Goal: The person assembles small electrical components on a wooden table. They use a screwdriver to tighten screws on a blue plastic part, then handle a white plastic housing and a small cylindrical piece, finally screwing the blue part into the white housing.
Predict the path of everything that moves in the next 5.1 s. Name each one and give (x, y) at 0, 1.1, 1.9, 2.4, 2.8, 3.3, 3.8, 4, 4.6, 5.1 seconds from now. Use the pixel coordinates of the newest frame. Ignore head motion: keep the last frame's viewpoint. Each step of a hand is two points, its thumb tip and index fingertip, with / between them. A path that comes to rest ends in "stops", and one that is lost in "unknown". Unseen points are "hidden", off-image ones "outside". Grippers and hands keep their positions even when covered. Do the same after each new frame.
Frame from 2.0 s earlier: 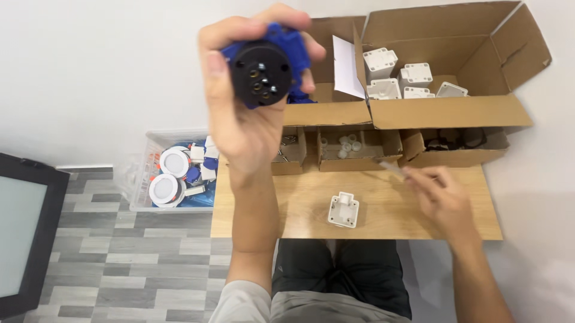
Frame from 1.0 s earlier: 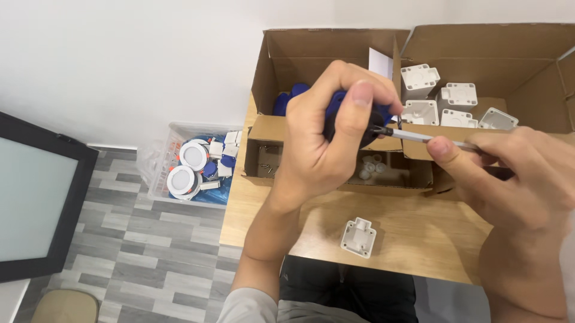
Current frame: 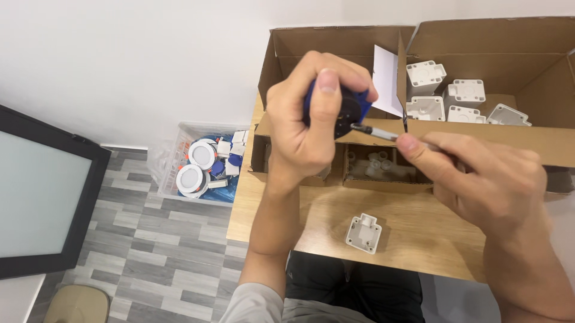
blue socket with hinged lid and black back: (342, 108) (344, 96) (361, 96) (357, 92) (328, 80) (371, 81) (408, 115) (400, 132) (449, 148) (455, 164)
orange-handled screwdriver: (445, 153) (459, 150) (455, 150) (416, 144) (466, 101) outside (540, 172) (531, 194) (504, 196) (531, 219)
left hand: (330, 77)/(360, 90) (326, 60)/(354, 75) (348, 55)/(372, 78) (346, 52)/(365, 75) (301, 46)/(335, 54) (393, 112)/(367, 30) (439, 154)/(426, 70) (438, 161)/(434, 99) (440, 192)/(498, 98) (434, 151)/(493, 119)
right hand: (450, 132)/(401, 138) (449, 129)/(414, 123) (459, 141)/(395, 129) (416, 133)/(386, 123) (479, 96)/(458, 81) (563, 95)/(565, 67) (488, 148)/(511, 116) (467, 168)/(501, 139) (463, 176)/(484, 134) (459, 199)/(484, 152)

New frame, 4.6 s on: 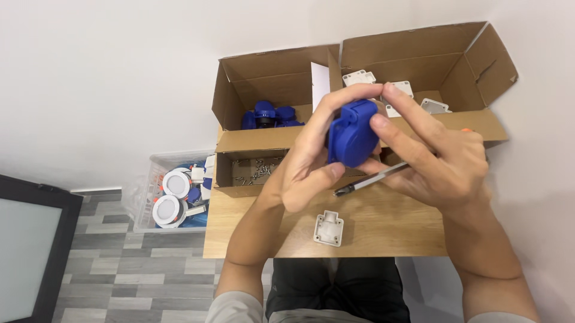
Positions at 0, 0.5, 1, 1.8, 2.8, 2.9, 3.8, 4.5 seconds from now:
blue socket with hinged lid and black back: (352, 134) (358, 145) (349, 142) (350, 152) (355, 153) (353, 155) (354, 138) (351, 135)
orange-handled screwdriver: (402, 165) (424, 180) (454, 159) (430, 170) (431, 172) (451, 169) (400, 170) (412, 178)
left hand: (344, 167)/(374, 90) (326, 135)/(375, 105) (325, 122)/(388, 102) (324, 135)/(383, 107) (327, 140)/(388, 112) (326, 139)/(392, 121) (347, 139)/(380, 87) (331, 139)/(370, 88)
right hand: (372, 155)/(379, 119) (374, 175)/(383, 134) (413, 163)/(391, 132) (386, 197)/(378, 140) (394, 192)/(383, 141) (424, 178)/(388, 141) (346, 153)/(370, 132) (365, 144)/(384, 127)

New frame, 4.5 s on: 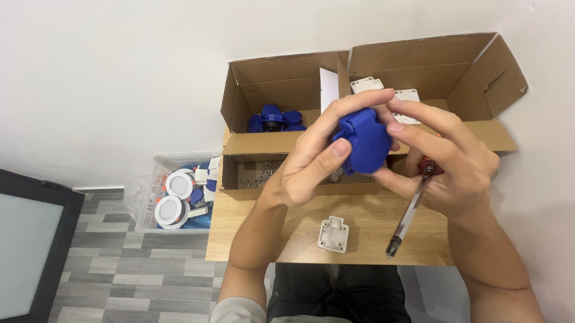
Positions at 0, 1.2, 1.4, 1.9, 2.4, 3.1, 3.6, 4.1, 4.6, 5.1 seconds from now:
blue socket with hinged lid and black back: (364, 141) (365, 145) (366, 146) (370, 155) (374, 160) (372, 155) (373, 163) (373, 155) (369, 154) (378, 161)
orange-handled screwdriver: (422, 186) (417, 186) (418, 185) (469, 180) (424, 200) (414, 197) (470, 182) (423, 192) (416, 192) (449, 189)
left hand: (346, 144)/(386, 95) (351, 137)/(395, 89) (351, 142)/(393, 91) (348, 132)/(402, 98) (358, 152)/(403, 101) (368, 151)/(397, 108) (355, 140)/(409, 126) (369, 153)/(401, 101) (363, 146)/(397, 98) (355, 139)/(404, 110)
right hand: (376, 150)/(395, 134) (358, 159)/(389, 143) (361, 164)/(387, 140) (442, 173)/(404, 139) (371, 178)/(391, 155) (365, 177)/(389, 155) (444, 183)/(408, 152) (369, 179)/(385, 151) (362, 176)/(381, 152) (398, 199)/(396, 149)

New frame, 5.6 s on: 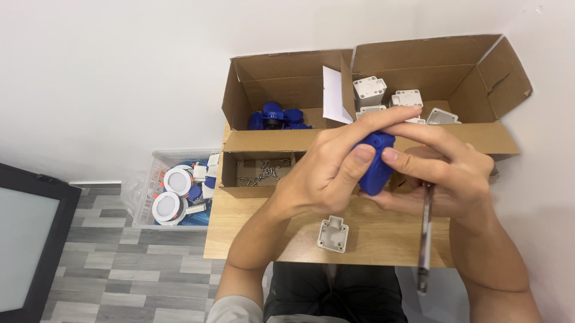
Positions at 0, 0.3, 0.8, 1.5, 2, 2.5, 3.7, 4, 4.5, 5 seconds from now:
blue socket with hinged lid and black back: (376, 162) (376, 161) (374, 154) (372, 150) (372, 150) (378, 155) (382, 133) (385, 117) (400, 118) (404, 110)
orange-handled screwdriver: (429, 196) (425, 195) (421, 194) (418, 192) (417, 192) (420, 194) (445, 163) (456, 165) (474, 153) (499, 147)
left hand: (369, 148)/(412, 108) (374, 148)/(411, 108) (378, 148)/(409, 103) (377, 150)/(405, 101) (377, 150)/(405, 102) (376, 151)/(409, 100) (389, 153)/(389, 102) (406, 160)/(387, 80) (391, 136)/(397, 105) (398, 136)/(398, 97)
right hand: (368, 183)/(389, 155) (370, 185)/(388, 153) (367, 178)/(387, 153) (366, 174)/(386, 150) (364, 175)/(386, 151) (368, 184)/(390, 151) (407, 156)/(403, 104) (401, 131)/(414, 109) (420, 136)/(432, 87) (453, 122)/(457, 75)

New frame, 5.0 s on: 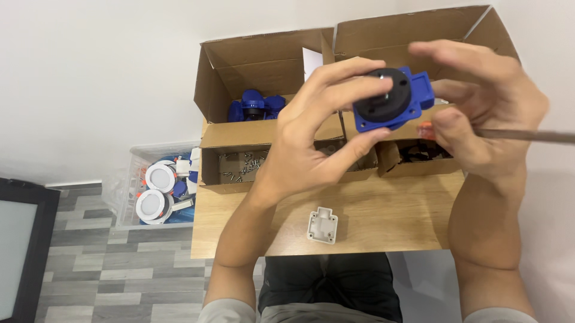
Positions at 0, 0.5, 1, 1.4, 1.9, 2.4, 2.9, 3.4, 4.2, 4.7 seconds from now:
blue socket with hinged lid and black back: (391, 99) (423, 41) (440, 47) (399, 59) (286, 88) (296, 125) hidden hidden hidden hidden
orange-handled screwdriver: (494, 134) (485, 41) (468, 37) (439, 56) (314, 91) (368, 159) (394, 217) (394, 214) (381, 239) (381, 239)
white plastic housing: (323, 226) (323, 226) (323, 226) (323, 226) (323, 226) (323, 226) (322, 227) (322, 242) (335, 311) (336, 312)
left hand: (385, 128)/(383, 84) (370, 112)/(374, 100) (360, 113)/(364, 104) (302, 102)/(300, 89) (143, 203)/(151, 176) (265, 244)/(274, 218) (338, 250)/(307, 208) (337, 261)/(314, 230) outside/(321, 300) outside/(318, 300)
right hand: (444, 108)/(447, 54) (433, 51)/(446, 30) (437, 55)/(449, 44) (404, 69)/(412, 51) (294, 97)/(296, 84) (321, 152)/(333, 129) (372, 211)/(373, 209) (370, 210)/(371, 208) (373, 322)/(359, 270) outside/(344, 292)

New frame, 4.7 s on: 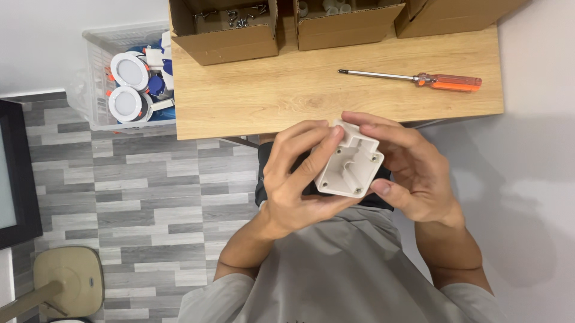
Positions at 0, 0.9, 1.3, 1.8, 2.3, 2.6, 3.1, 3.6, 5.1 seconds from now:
left hand: (369, 182)/(337, 134) (355, 174)/(345, 138) (351, 174)/(352, 143) (342, 165)/(348, 129) (335, 169)/(348, 134) (334, 168)/(349, 134) (337, 168)/(351, 135) (331, 172)/(352, 137) (334, 168)/(357, 134)
right hand: (375, 181)/(366, 131) (375, 175)/(374, 138) (366, 176)/(359, 112) (351, 175)/(353, 125) (347, 176)/(353, 131) (347, 175)/(354, 130) (348, 176)/(355, 131) (345, 178)/(353, 132) (341, 173)/(351, 128)

